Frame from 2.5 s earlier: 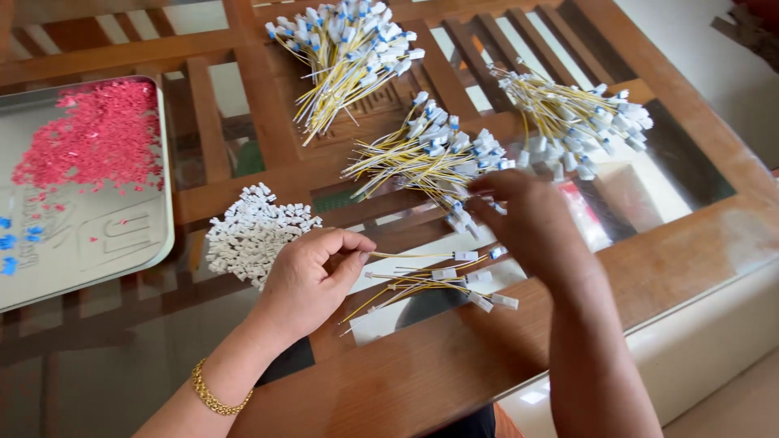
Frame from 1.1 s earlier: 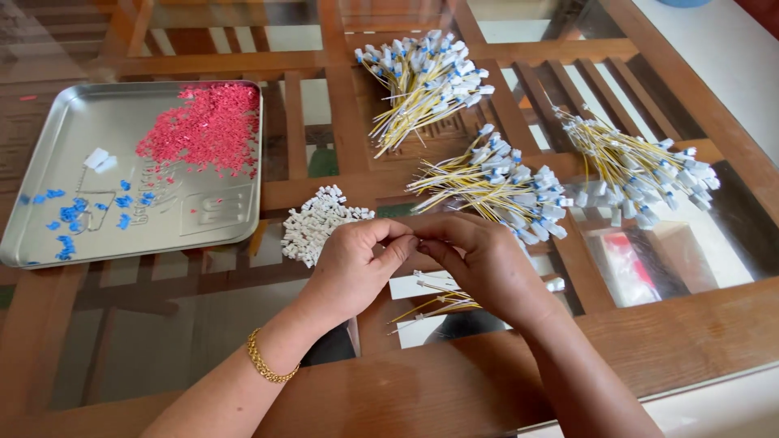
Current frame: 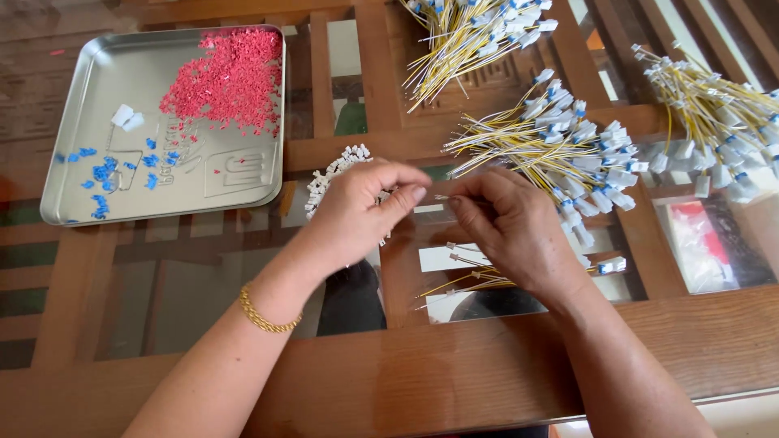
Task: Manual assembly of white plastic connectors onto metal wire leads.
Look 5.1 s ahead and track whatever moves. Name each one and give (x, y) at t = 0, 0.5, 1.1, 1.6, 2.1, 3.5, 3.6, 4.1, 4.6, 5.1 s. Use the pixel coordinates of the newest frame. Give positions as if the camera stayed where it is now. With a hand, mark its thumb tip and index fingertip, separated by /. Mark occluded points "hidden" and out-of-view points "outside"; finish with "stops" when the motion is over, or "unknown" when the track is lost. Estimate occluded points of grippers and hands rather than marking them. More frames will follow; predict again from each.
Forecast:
yellow and white wire lead with plug: (446, 198) (461, 192) (453, 205) (455, 206) (452, 209) (517, 250) (511, 253) (511, 253) hidden hidden
yellow and white wire lead with plug: hidden hidden hidden hidden hidden hidden (577, 190) (567, 219) (478, 215) (440, 199)
small white plastic connector: hidden hidden (432, 195) (443, 205) (444, 210) (457, 242) (458, 247) hidden hidden hidden
left hand: (417, 187)/(430, 187) (409, 209)/(410, 194) (428, 201)/(435, 193) (440, 212)/(441, 197) (441, 215)/(442, 201) (454, 228)/(464, 223) (462, 224)/(478, 200) (521, 221)/(519, 223) (442, 226)/(458, 201) (412, 186)/(432, 178)
right hand: (456, 205)/(454, 199) (475, 202)/(474, 199) (466, 216)/(460, 217) (468, 216)/(462, 220) (462, 220)/(461, 219) (579, 209)/(593, 199) (581, 202)/(598, 191) (610, 237)/(621, 228) (500, 226)/(491, 210) (456, 211)/(453, 205)

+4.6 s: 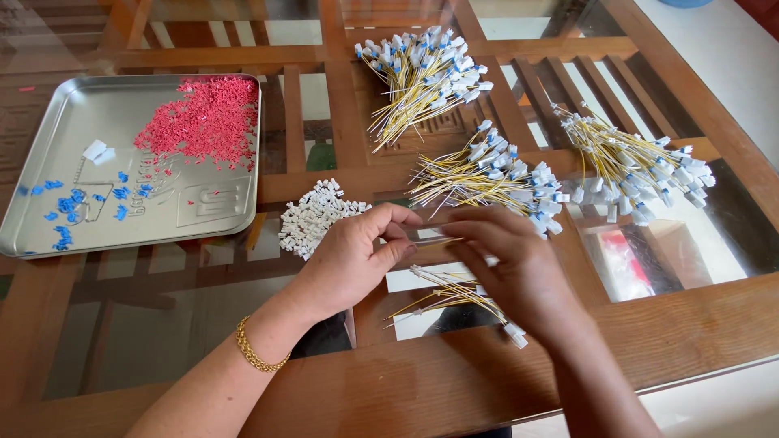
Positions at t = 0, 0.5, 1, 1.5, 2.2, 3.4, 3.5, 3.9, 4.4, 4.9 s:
yellow and white wire lead with plug: (436, 238) (402, 226) (406, 229) (401, 230) (404, 233) (409, 236) stops
left hand: (405, 250)/(418, 227) (377, 215)/(395, 208) (394, 233)/(399, 230) (395, 221)/(396, 232) (326, 246)/(327, 247) (394, 242)/(395, 228) (397, 242)/(397, 227) (403, 242)/(404, 228) (405, 244)/(403, 231) (405, 247)/(404, 236)
right hand: (455, 248)/(447, 234) (417, 237)/(415, 232) (417, 239)/(414, 237) (410, 236)/(410, 230) (415, 238)/(413, 232) (420, 248)/(417, 247) (423, 249)/(418, 247) (425, 248)/(419, 245) (422, 252)/(419, 250) (419, 253)/(421, 251)

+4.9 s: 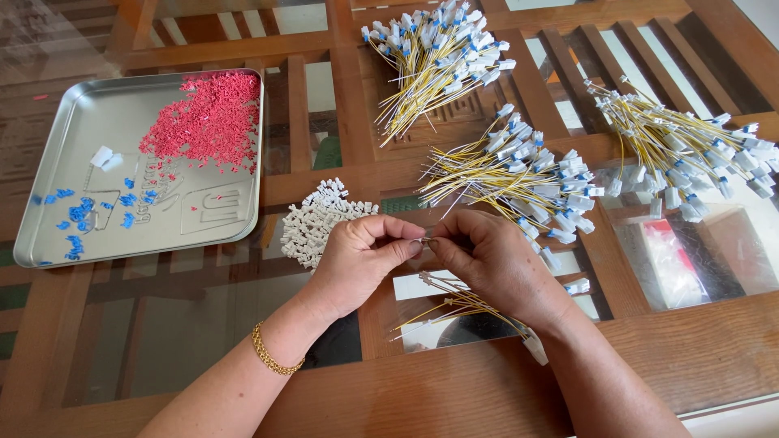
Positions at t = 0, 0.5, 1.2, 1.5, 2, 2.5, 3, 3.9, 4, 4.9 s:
yellow and white wire lead with plug: (427, 240) (425, 239) (424, 241) (429, 244) (446, 246) (493, 268) (490, 283) hidden hidden hidden
yellow and white wire lead with plug: hidden hidden hidden hidden hidden hidden (551, 205) (434, 256) (428, 254) (427, 247)
small white plastic connector: (420, 240) (417, 237) (416, 238) (422, 244) (427, 246) (435, 264) hidden hidden hidden hidden
left hand: (420, 246)/(419, 234) (414, 241)/(419, 232) (412, 241)/(417, 233) (419, 245)/(421, 239) (421, 256)/(430, 252) (427, 268)/(437, 266) (460, 238)/(468, 189) (427, 263)/(431, 258) (424, 260)/(428, 253) (416, 250)/(418, 243)
right hand: (435, 252)/(438, 250) (435, 246)/(437, 252) (433, 251)/(436, 249) (433, 258)/(435, 258) (468, 255)/(462, 246) (551, 234)/(551, 227) (584, 206)/(586, 187) (439, 266)/(441, 255) (433, 262)/(437, 253) (443, 249)/(443, 254)

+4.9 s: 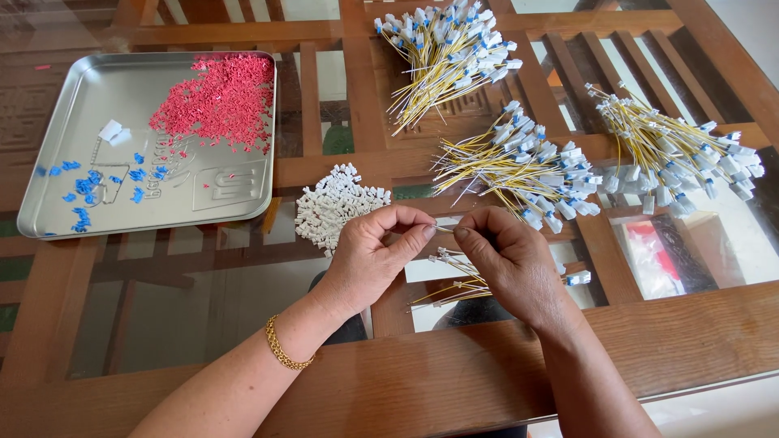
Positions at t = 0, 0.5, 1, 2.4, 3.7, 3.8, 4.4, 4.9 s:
yellow and white wire lead with plug: (446, 229) (419, 215) (436, 208) (449, 219) (511, 262) (511, 262) hidden hidden
yellow and white wire lead with plug: hidden hidden hidden hidden hidden (543, 183) (528, 202) (436, 214)
small white plastic connector: hidden hidden hidden (440, 220) (459, 252) (459, 252) hidden hidden
left hand: (433, 232)/(435, 225) (413, 213)/(416, 220) (374, 271)/(366, 257) (436, 218)/(444, 208) (445, 245)/(461, 235) (474, 224)/(486, 189) (464, 205)/(471, 205) (431, 225)/(435, 217)
right hand: (458, 233)/(457, 238) (435, 226)/(435, 219) (448, 215)/(446, 216) (462, 225)/(455, 228) (563, 221)/(570, 213) (579, 205)/(592, 183) (588, 224)/(601, 198) (448, 225)/(446, 213)

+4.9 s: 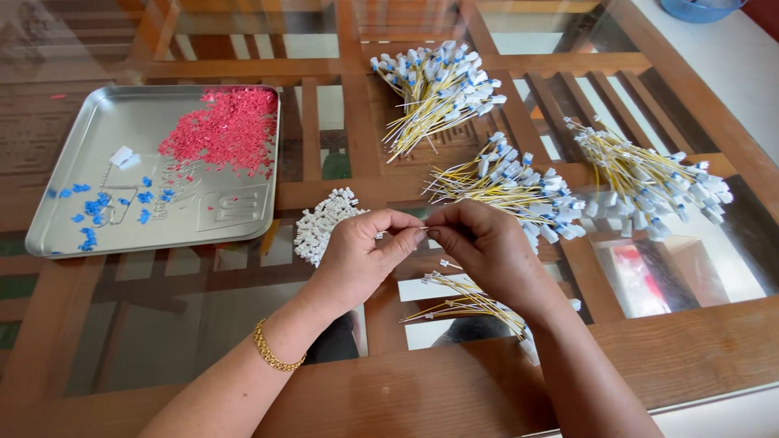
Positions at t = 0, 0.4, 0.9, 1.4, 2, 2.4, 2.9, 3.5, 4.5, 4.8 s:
small white plastic connector: hidden hidden hidden hidden hidden hidden hidden (413, 224) (429, 236) (431, 236)
left hand: (421, 238)/(424, 231) (417, 237)/(420, 225) (410, 227)/(412, 226) (376, 242)/(378, 227) (386, 227)/(390, 223) (382, 226)/(384, 216) (374, 226)/(366, 223) (411, 230)/(420, 214) (424, 237)/(430, 227) (425, 236)/(431, 226)
right hand: (437, 238)/(434, 227) (433, 233)/(429, 236) (425, 236)/(428, 233) (443, 230)/(438, 232) (441, 236)/(437, 238) (445, 236)/(438, 236) (447, 234)/(441, 236) (447, 239)/(438, 244) stops

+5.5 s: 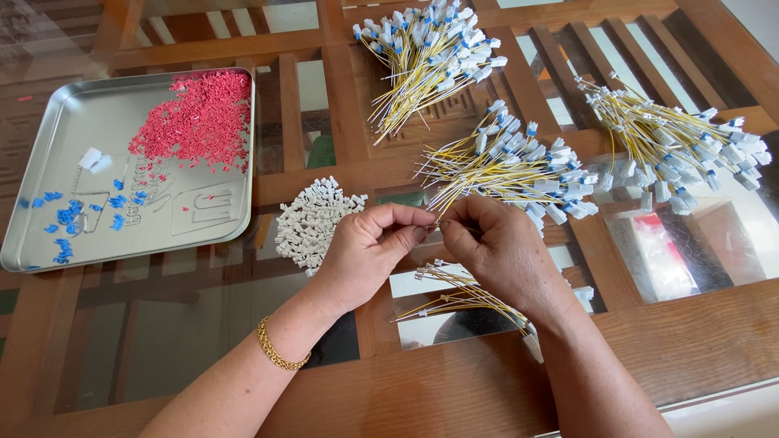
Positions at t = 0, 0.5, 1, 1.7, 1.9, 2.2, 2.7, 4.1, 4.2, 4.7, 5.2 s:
yellow and white wire lead with plug: hidden hidden hidden hidden hidden hidden hidden (545, 241) (550, 249) (483, 232) (443, 239)
left hand: (425, 228)/(431, 218) (423, 227)/(429, 216) (423, 226)/(425, 217) (424, 227)/(426, 216) (427, 230)/(429, 219) (425, 228)/(427, 219) (429, 229)/(437, 223) (524, 243)/(535, 184) (543, 254)/(548, 237) (434, 243)/(439, 245) (435, 254)/(435, 252)
right hand: (449, 231)/(445, 234) (450, 232)/(444, 235) (444, 233)/(445, 233) (444, 235)/(446, 233) (440, 236)/(443, 234) (436, 237)/(436, 236) (439, 236)/(441, 231) (556, 247)/(562, 239) (555, 253)/(558, 249) (538, 242)/(545, 227) (461, 249)/(456, 242)

